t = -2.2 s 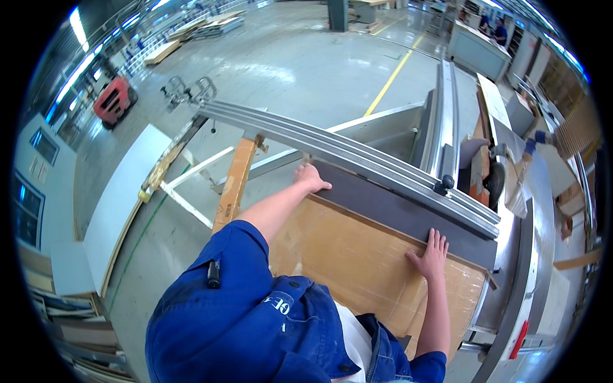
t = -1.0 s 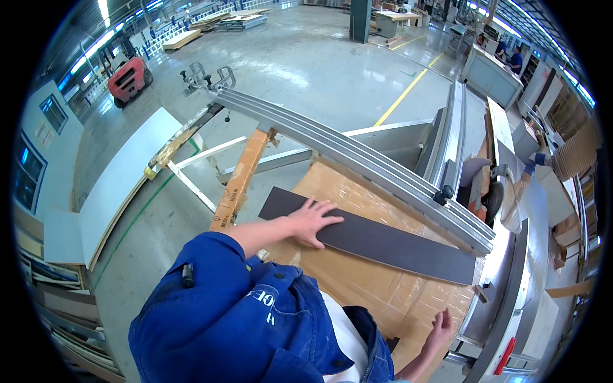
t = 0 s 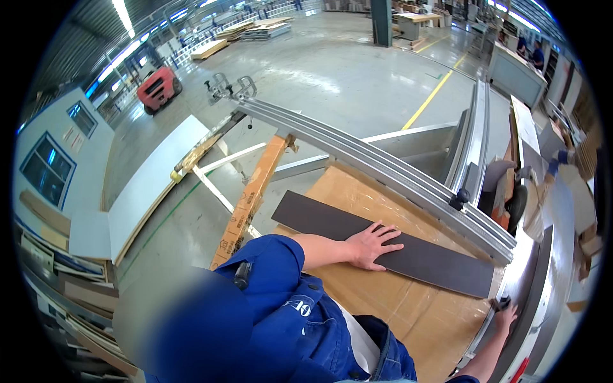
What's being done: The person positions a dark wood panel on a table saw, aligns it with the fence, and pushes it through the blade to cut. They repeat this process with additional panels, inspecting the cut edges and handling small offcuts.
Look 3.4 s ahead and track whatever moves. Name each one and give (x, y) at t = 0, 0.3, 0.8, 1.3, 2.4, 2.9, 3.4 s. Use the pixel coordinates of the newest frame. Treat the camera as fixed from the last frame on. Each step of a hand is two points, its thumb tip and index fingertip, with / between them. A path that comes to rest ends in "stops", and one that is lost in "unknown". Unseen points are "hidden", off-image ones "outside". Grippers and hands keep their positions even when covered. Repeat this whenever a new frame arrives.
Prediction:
jagged dark offcut with a pointed tip: (501, 304) (503, 299) (501, 298) (495, 305) (382, 286) (378, 282) (377, 283)
stair-stepped dark offcut: (392, 356) (392, 356) (392, 356) (392, 356) (392, 356) (386, 353) (385, 326)
left hand: (384, 269)/(402, 245) (384, 268)/(401, 244) (382, 268)/(399, 244) (383, 269)/(400, 245) (364, 278)/(383, 273) (384, 270)/(386, 268) (381, 286)/(392, 276)
right hand: (495, 304)/(513, 297) (491, 315)/(508, 300) (493, 311)/(508, 295) (491, 310)/(505, 305) (400, 299)/(414, 289) (374, 350)/(400, 353) (396, 320)/(405, 309)

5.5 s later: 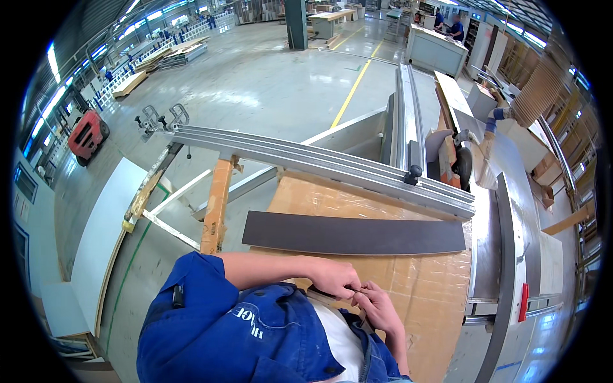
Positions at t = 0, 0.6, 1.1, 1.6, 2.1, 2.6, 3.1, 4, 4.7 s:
jagged dark offcut with a pointed tip: (324, 293) (326, 293) (326, 294) (349, 290) (368, 277) (370, 275) (362, 280) (366, 282) (372, 283)
stair-stepped dark offcut: (368, 319) (369, 320) (370, 321) (377, 313) (378, 304) (381, 303) (384, 300) (392, 297) (400, 306)
left hand: (352, 297)/(349, 301) (351, 297)/(350, 299) (356, 297)/(353, 297) (364, 286)/(368, 287) (374, 267)/(379, 263) (371, 274)/(373, 265) (369, 279)/(375, 266) (373, 283)/(381, 270) (376, 285)/(387, 272)
right hand: (357, 296)/(353, 302) (357, 296)/(354, 303) (361, 297)/(358, 302) (380, 286)/(371, 292) (388, 285)/(387, 280) (394, 281)/(389, 271) (388, 289)/(389, 272) (393, 285)/(392, 278) (399, 288)/(391, 279)

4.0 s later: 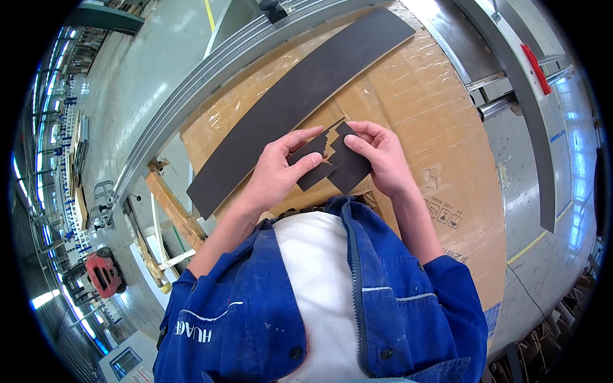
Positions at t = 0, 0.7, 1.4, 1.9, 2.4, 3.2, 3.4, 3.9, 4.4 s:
jagged dark offcut with a pointed tip: (312, 160) (316, 158) (321, 156) (316, 153) (300, 139) (321, 166) (321, 170) (328, 151) (332, 148)
stair-stepped dark offcut: (348, 161) (366, 166) (364, 174) (359, 172) (367, 166) (367, 161) (368, 166) (365, 166) (364, 169)
left hand: (319, 157)/(321, 131) (321, 159)/(325, 129) (325, 159)/(331, 133) (312, 138)/(322, 126) (275, 126)/(319, 129) (341, 191)/(333, 135) (338, 175)/(334, 137) (333, 158)/(322, 147) (334, 149)/(333, 128)
right hand: (349, 137)/(343, 128) (358, 135)/(341, 130) (347, 143)/(333, 145) (356, 135)/(324, 151) (379, 132)/(336, 139) (372, 129)/(351, 121) (369, 129)/(347, 132) (367, 130)/(341, 130) (366, 132)/(342, 126)

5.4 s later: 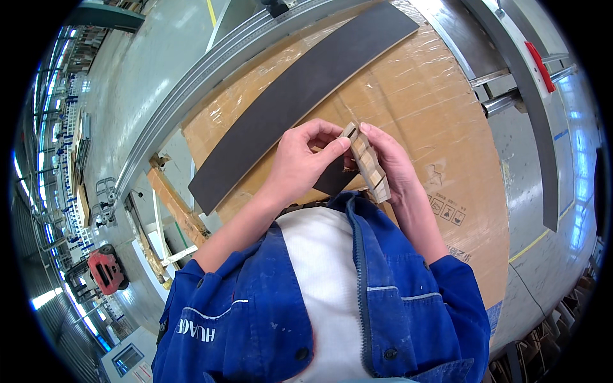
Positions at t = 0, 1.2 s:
stair-stepped dark offcut: (370, 166) (387, 156)
left hand: (345, 143)/(344, 139) (357, 141)/(354, 137)
right hand: (364, 125)/(352, 135) (375, 121)/(361, 125)

